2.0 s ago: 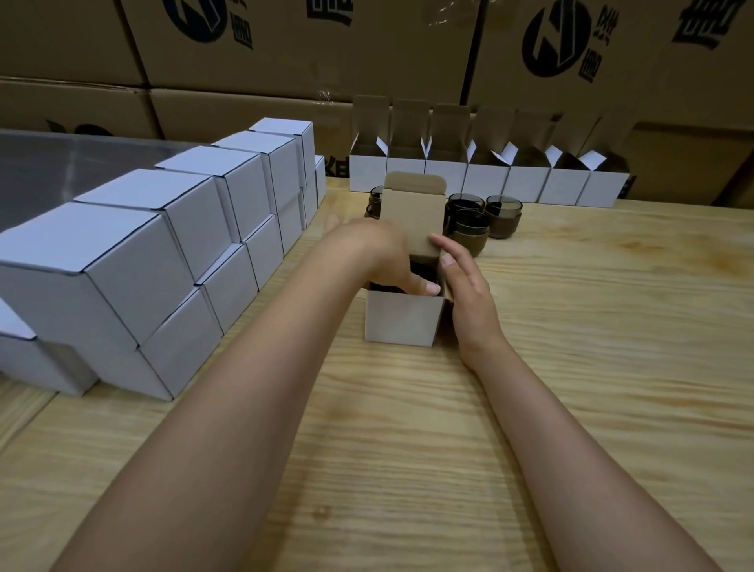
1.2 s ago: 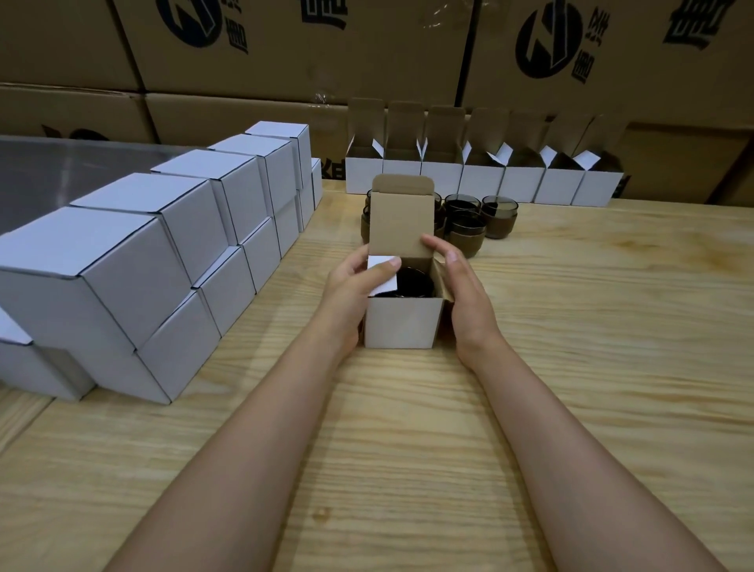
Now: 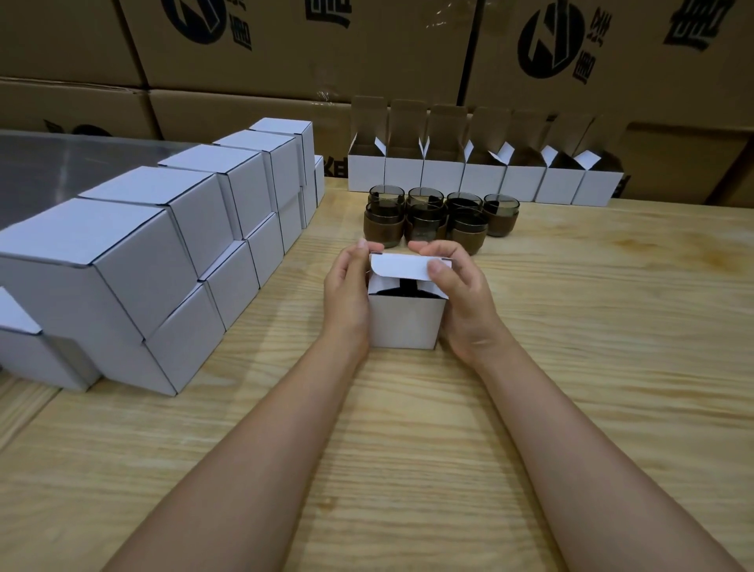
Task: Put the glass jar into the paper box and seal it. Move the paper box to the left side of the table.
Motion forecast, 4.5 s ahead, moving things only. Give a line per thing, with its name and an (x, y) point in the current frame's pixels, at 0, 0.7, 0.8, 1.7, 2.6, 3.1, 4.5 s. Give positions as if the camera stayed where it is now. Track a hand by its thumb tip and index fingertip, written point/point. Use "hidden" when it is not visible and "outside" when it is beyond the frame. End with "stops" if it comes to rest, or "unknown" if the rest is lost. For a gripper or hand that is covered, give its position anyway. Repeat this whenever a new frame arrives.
white paper box: (406, 304) (407, 304) (407, 303) (402, 305) (402, 305) (402, 305) (335, 200)
left hand: (366, 240)/(383, 255) (401, 262)/(398, 260) (396, 262)/(398, 260) (395, 275)/(399, 271) (405, 284)/(400, 269) (405, 284)/(407, 253) (342, 236)/(350, 180)
right hand: (424, 265)/(418, 258) (416, 286)/(411, 274) (416, 281)/(410, 269) (426, 271)/(407, 274) (421, 285)/(407, 276) (422, 288)/(409, 271) (448, 259)/(423, 255)

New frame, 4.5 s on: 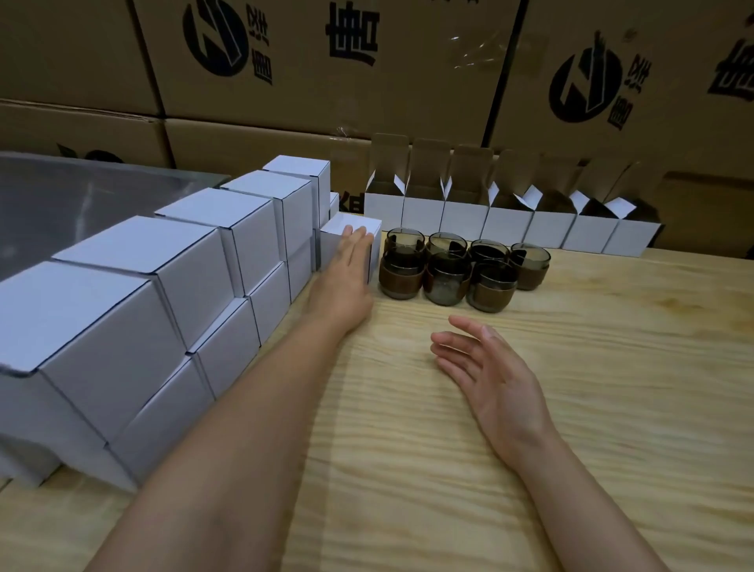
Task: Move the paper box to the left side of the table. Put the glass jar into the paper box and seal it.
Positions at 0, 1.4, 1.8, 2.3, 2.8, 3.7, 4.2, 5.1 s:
white paper box: (384, 203) (384, 203) (383, 198) (381, 187) (421, 235) (459, 363) (457, 364) (447, 367)
left hand: (355, 284)/(367, 225) (428, 360)/(416, 338) (431, 383)/(415, 378) (430, 372)/(414, 365) (437, 350)/(386, 293) (480, 391)/(435, 283) (445, 314)/(408, 270) (374, 329)/(416, 315)
right hand: (478, 329)/(448, 320) (432, 244)/(417, 240) (382, 187)/(389, 204) (367, 173)/(377, 193) (431, 231)/(435, 239) (504, 309)/(486, 292) (503, 342)/(481, 308) (488, 339)/(467, 291)

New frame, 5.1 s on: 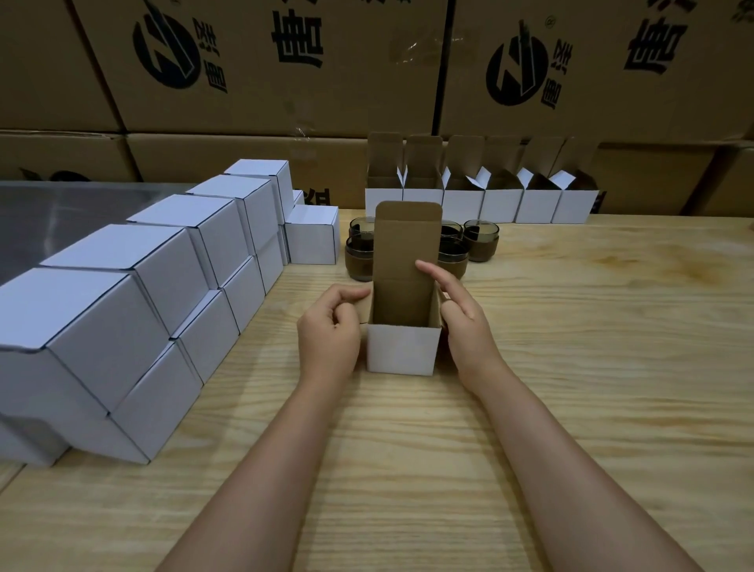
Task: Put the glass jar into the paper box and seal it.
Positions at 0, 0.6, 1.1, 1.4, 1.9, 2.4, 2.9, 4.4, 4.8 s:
white paper box: (403, 330) (392, 329) (392, 317) (392, 315) (394, 313) (399, 311) stops
dark glass jar: (452, 257) (452, 257) (452, 257) (446, 259) (447, 282) (466, 264) (399, 268) hidden hidden
left hand: (339, 306)/(372, 288) (338, 282)/(357, 280) (403, 314)/(327, 242) (403, 316)/(342, 246) (407, 313)/(345, 248) (409, 319)/(350, 258) (411, 320)/(357, 262) (406, 320)/(387, 285) (405, 318)/(385, 279)
right hand: (439, 304)/(415, 263) (432, 304)/(412, 269) (470, 273)/(479, 240) (460, 262)/(449, 254) (452, 275)/(443, 271) (445, 241)/(468, 227) (367, 241)/(388, 240) (408, 289)/(424, 247) (411, 271)/(423, 257)

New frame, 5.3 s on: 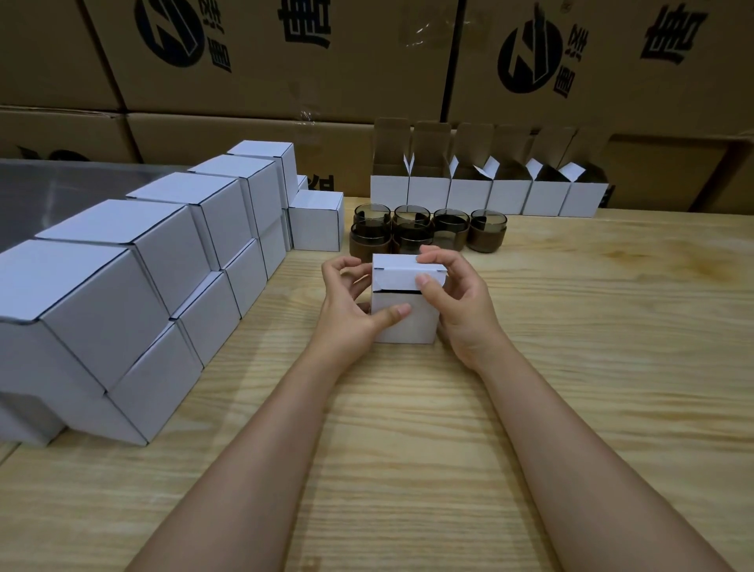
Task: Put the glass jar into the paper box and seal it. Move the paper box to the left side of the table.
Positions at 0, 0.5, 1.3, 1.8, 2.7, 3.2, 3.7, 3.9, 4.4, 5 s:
white paper box: (406, 302) (405, 301) (385, 294) (309, 252) (305, 242) stops
white paper box: (390, 183) (390, 183) (390, 183) (390, 183) (390, 183) (390, 183) (387, 175) (387, 160) (423, 216) (401, 307)
left hand: (405, 305)/(362, 262) (407, 307)/(377, 258) (377, 279)/(391, 269) (331, 278)/(309, 239) (379, 311)/(369, 294) (382, 308)/(375, 293) (383, 315)/(375, 314) (382, 309)/(375, 302) (382, 276)/(376, 257) (369, 265)/(350, 240)
right hand: (415, 281)/(417, 264) (416, 285)/(419, 283) (411, 279)/(411, 243) (420, 271)/(413, 246) (403, 290)/(394, 275) (412, 184)/(402, 181) (396, 184)/(390, 188) (396, 168)/(390, 172) (418, 211)/(428, 222) (423, 259)/(429, 266)

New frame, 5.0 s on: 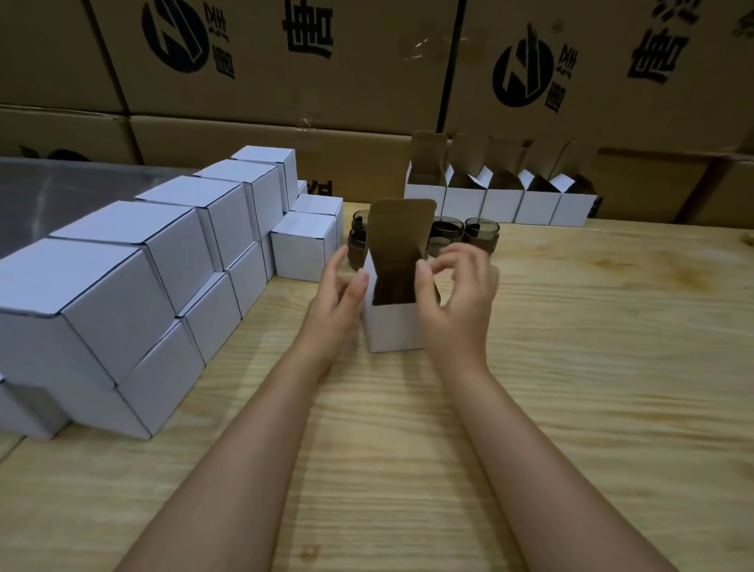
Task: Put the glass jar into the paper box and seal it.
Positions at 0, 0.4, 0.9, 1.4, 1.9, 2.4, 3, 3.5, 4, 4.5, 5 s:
dark glass jar: hidden hidden hidden hidden hidden hidden hidden (415, 250) (433, 269) (446, 288) (432, 230)
left hand: (368, 269)/(349, 244) (392, 280)/(377, 252) (374, 278)/(366, 253) (336, 274)/(330, 239) (336, 285)/(355, 278) (355, 293)/(370, 259) (387, 297)/(375, 258) (399, 300)/(359, 250) stops
right hand: (420, 264)/(425, 270) (436, 264)/(429, 249) (452, 285)/(432, 273) (431, 292)/(413, 254) (420, 284)/(415, 249) (420, 288)/(428, 255) (415, 286)/(408, 251) (418, 254)/(410, 236) (428, 272)/(425, 246) (437, 287)/(431, 249) (425, 220)/(420, 187)

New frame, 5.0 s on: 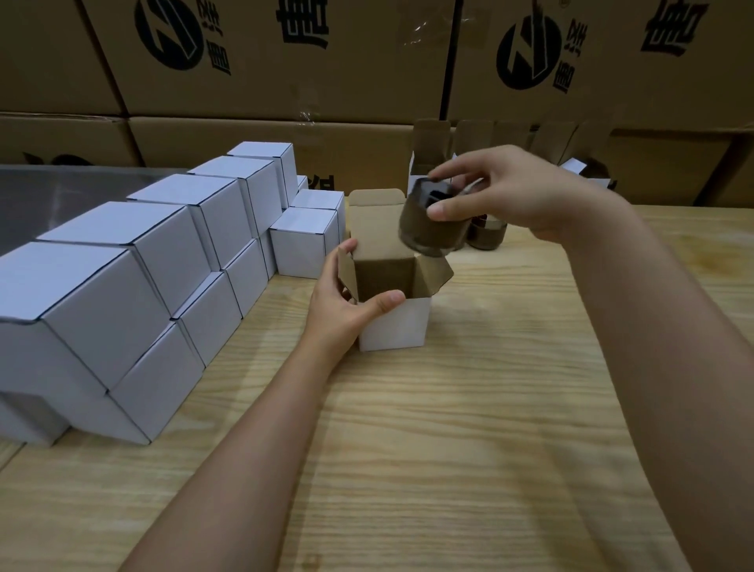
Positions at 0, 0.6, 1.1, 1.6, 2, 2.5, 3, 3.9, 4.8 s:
dark glass jar: (434, 219) (393, 279) (394, 284) (394, 284) hidden hidden hidden hidden hidden
left hand: (401, 295)/(361, 242) (408, 305)/(365, 242) (412, 310)/(366, 239) (411, 304)/(392, 255) (408, 300)/(392, 262) (409, 301)/(380, 252) (405, 299)/(357, 264) (376, 267)/(357, 249) (374, 280)/(385, 278)
right hand: (426, 209)/(420, 175) (369, 293)/(384, 258) (395, 208)/(404, 219) (406, 262)/(407, 239) (400, 269)/(413, 236) (399, 279)/(404, 254) (398, 288)/(410, 269) (403, 268)/(406, 270) (415, 283)/(406, 286)

